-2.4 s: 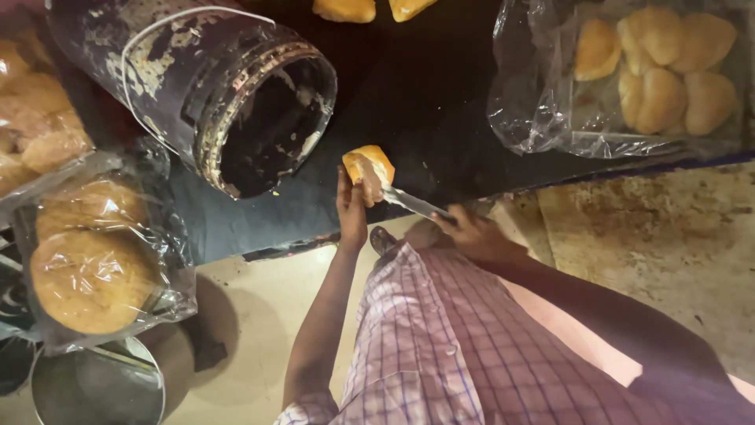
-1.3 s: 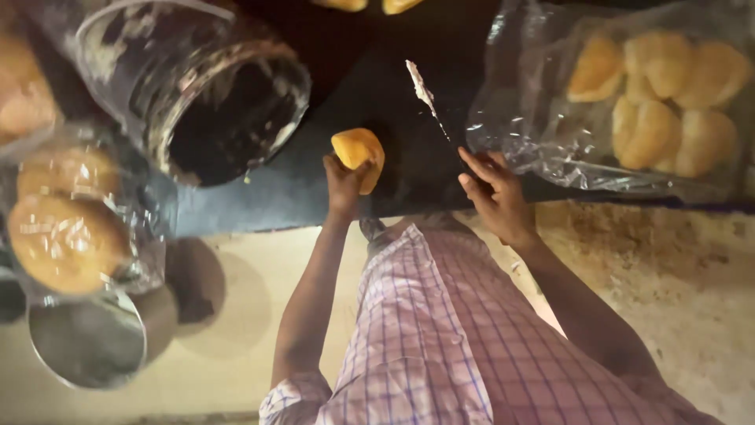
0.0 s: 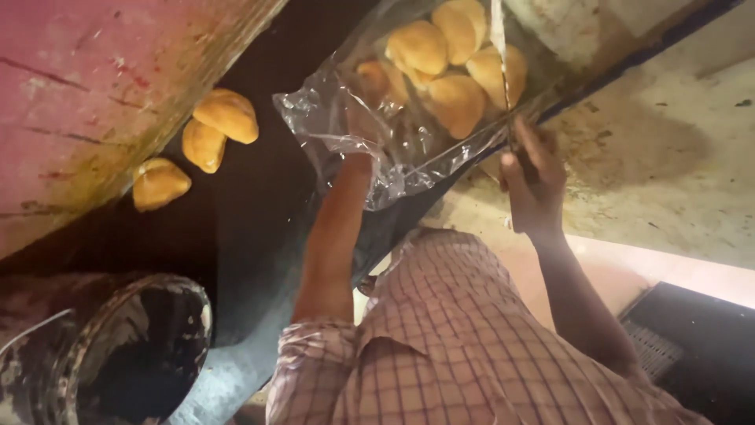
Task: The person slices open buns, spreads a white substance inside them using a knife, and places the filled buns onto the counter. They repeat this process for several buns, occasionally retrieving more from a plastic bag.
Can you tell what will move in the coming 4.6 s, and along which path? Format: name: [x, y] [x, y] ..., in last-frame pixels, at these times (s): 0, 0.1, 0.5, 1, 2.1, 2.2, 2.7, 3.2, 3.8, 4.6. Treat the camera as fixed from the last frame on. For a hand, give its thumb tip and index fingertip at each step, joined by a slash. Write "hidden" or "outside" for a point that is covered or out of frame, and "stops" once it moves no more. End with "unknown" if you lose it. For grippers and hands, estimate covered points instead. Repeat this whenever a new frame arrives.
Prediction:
serrated knife with orange handle: [507, 92] [525, 97] [506, 102] [347, 229] [342, 257] [344, 249] [307, 284] [229, 368] stops
golden bun: [381, 85] [381, 87] [372, 113] [304, 299] [327, 294] [324, 295] [313, 331] [316, 377] [315, 334] [316, 329]
left hand: [391, 105]/[375, 71] [389, 98]/[375, 64] [375, 137]/[358, 104] [323, 322]/[281, 331] [325, 325]/[293, 313] [322, 329]/[287, 320] [316, 363]/[275, 369] outside/[264, 402] [294, 392]/[269, 367] [296, 386]/[276, 360]
right hand: [508, 157]/[516, 121] [526, 155]/[533, 118] [517, 160]/[515, 128] [362, 288]/[352, 271] [328, 312]/[327, 305] [331, 300]/[329, 293] [308, 329]/[303, 313] [282, 423]/[249, 414] [313, 380]/[283, 353] [305, 373]/[293, 346]

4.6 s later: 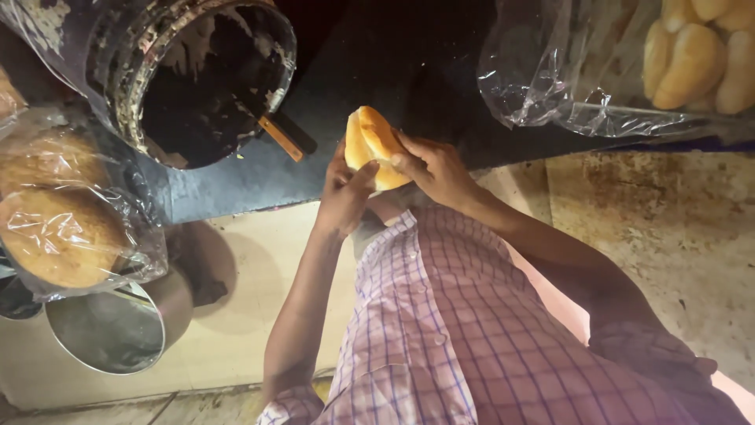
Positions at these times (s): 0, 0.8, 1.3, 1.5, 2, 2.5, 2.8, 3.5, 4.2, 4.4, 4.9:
serrated knife with orange handle: [260, 119] [260, 119] [260, 119] [260, 119] [260, 119] [260, 119] [260, 119] [253, 94] [229, 109] [233, 106] [374, 116]
golden bun: [375, 148] [386, 147] [390, 149] [384, 160] [383, 168] [322, 173] [290, 190] [266, 165] [265, 167] [262, 164] [321, 103]
left hand: [376, 163]/[367, 127] [389, 170]/[371, 129] [390, 174]/[367, 130] [381, 166]/[361, 130] [362, 172]/[354, 140] [289, 223]/[259, 182] [252, 218]/[242, 196] [252, 181]/[201, 166] [244, 172]/[223, 163] [242, 169]/[213, 157] [304, 110]/[277, 92]
right hand: [393, 159]/[393, 128] [396, 150]/[398, 114] [399, 144]/[398, 115] [395, 165]/[386, 125] [387, 168]/[373, 133] [311, 195]/[285, 138] [240, 191]/[217, 144] [234, 120]/[227, 85] [213, 107]/[235, 125] [243, 115]/[263, 136] [404, 159]/[399, 128]

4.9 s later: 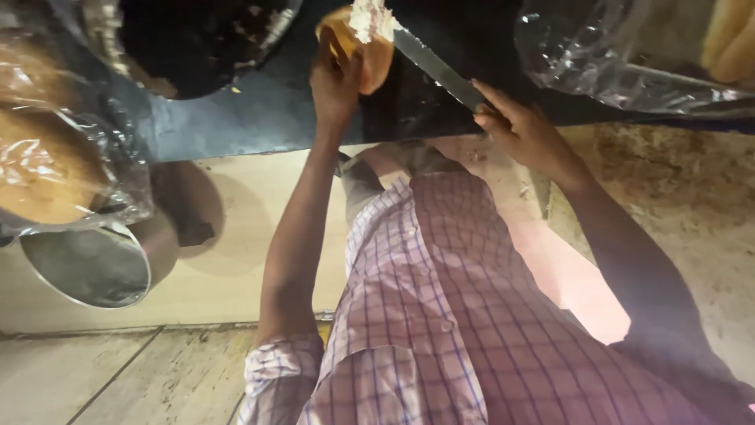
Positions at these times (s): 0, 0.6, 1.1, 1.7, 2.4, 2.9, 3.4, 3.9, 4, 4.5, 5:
serrated knife with orange handle: [434, 66] [422, 58] [433, 88] [480, 43] [497, 30] outside outside outside outside outside outside
golden bun: [357, 47] [364, 35] [361, 31] [364, 29] [380, 40] outside outside stops
clear plastic bag of small buns: [639, 53] [639, 53] [639, 53] [639, 53] [639, 53] [639, 53] [639, 53] outside outside outside outside
left hand: [355, 53]/[324, 27] [352, 42]/[342, 20] [351, 40]/[338, 16] [390, 55]/[360, 19] [400, 48]/[349, 39] outside outside outside [675, 4]/[668, 15] [749, 27]/outside [719, 23]/[741, 7]
right hand: [479, 121]/[476, 82] [476, 112]/[459, 80] [489, 133]/[468, 99] [523, 125]/[521, 87] [522, 125]/[528, 84] [580, 118]/[611, 76] [668, 106]/[720, 70] [751, 183]/outside outside outside outside

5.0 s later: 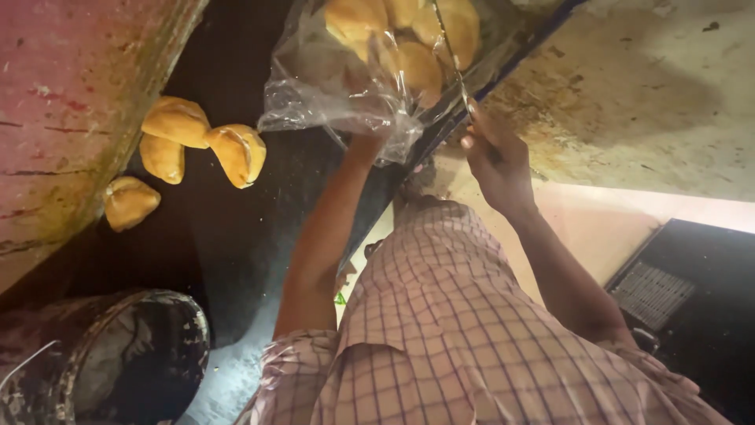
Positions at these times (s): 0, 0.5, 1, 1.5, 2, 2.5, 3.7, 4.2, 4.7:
serrated knife with orange handle: [455, 65] [337, 140] [146, 357] [127, 386] [130, 412] outside stops
golden bun: [356, 21] [271, 162] [202, 349] [194, 358] [178, 372] [207, 389] [162, 405] [177, 397] [164, 389]
clear plastic bag of small buns: [383, 71] [377, 100] stops
left hand: [391, 94]/[390, 78] [299, 167]/[279, 151] [242, 331]/[204, 334] [246, 318]/[216, 308] [234, 330]/[208, 324] [256, 350]/[221, 342] [201, 376]/[190, 349] [205, 373]/[194, 351] [198, 355]/[190, 341]
right hand: [467, 141]/[471, 105] [419, 181]/[415, 143] [271, 309]/[268, 299] [229, 326]/[229, 317] [256, 346]/[257, 334] [202, 368]/[172, 354] [213, 363]/[197, 338] [212, 356]/[206, 334] [191, 371]/[163, 347]

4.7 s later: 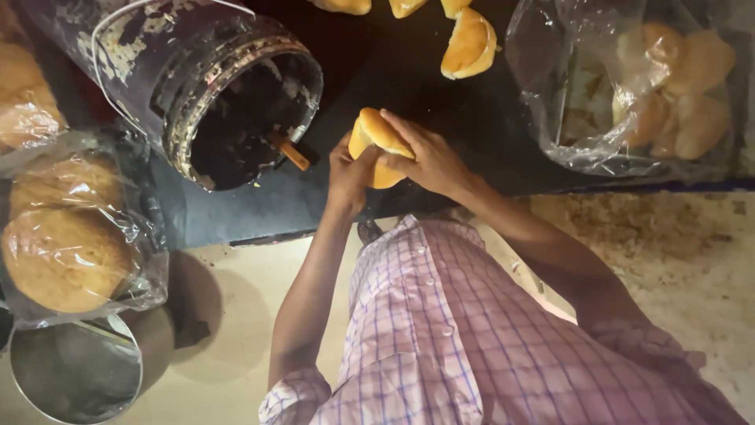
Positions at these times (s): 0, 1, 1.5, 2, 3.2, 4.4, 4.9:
serrated knife with orange handle: [276, 139] [276, 139] [266, 123] hidden hidden [447, 141] [448, 132]
golden bun: [380, 148] [383, 150] [329, 125] [329, 125] [329, 125] [391, 124] [391, 115]
left hand: [377, 148]/[376, 131] [370, 203]/[349, 183] [381, 240]/[385, 226] [344, 332]/[356, 318] [291, 248]/[283, 229] [377, 137]/[364, 108] [375, 130]/[358, 108]
right hand: [385, 156]/[385, 113] [412, 155]/[393, 126] [291, 156]/[279, 123] [265, 134]/[259, 122] [281, 113]/[292, 113] [475, 197]/[463, 182] [462, 186]/[451, 162]

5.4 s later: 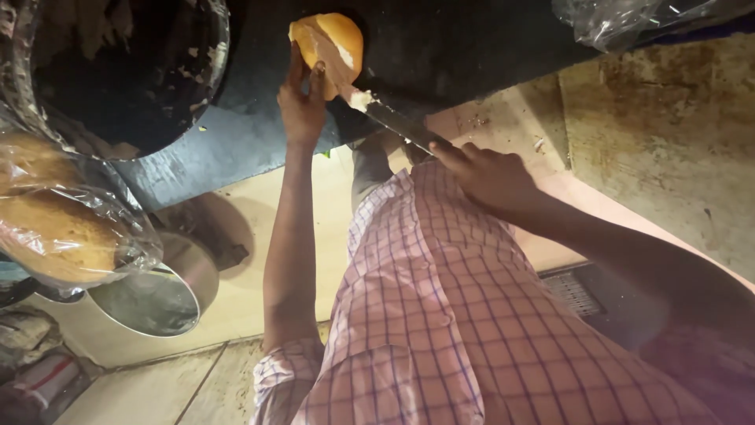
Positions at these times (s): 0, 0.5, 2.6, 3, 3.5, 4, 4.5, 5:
serrated knife with orange handle: [399, 124] [374, 89] outside [725, 45] outside outside outside outside
golden bun: [328, 52] [328, 51] outside outside stops
golden bun: hidden hidden hidden hidden hidden outside outside [377, 85]
clear plastic bag of small buns: [643, 21] [643, 21] [643, 21] [643, 21] outside outside stops
left hand: [320, 65]/[294, 43] [316, 63]/[294, 40] outside outside outside outside outside [407, 125]/[365, 81]
right hand: [456, 176]/[439, 141] [417, 138]/[403, 117] [528, 112]/[535, 72] [661, 122]/[666, 99] [706, 174]/[720, 154] [735, 150]/[736, 132] [716, 159]/[717, 140] [467, 116]/[474, 79]

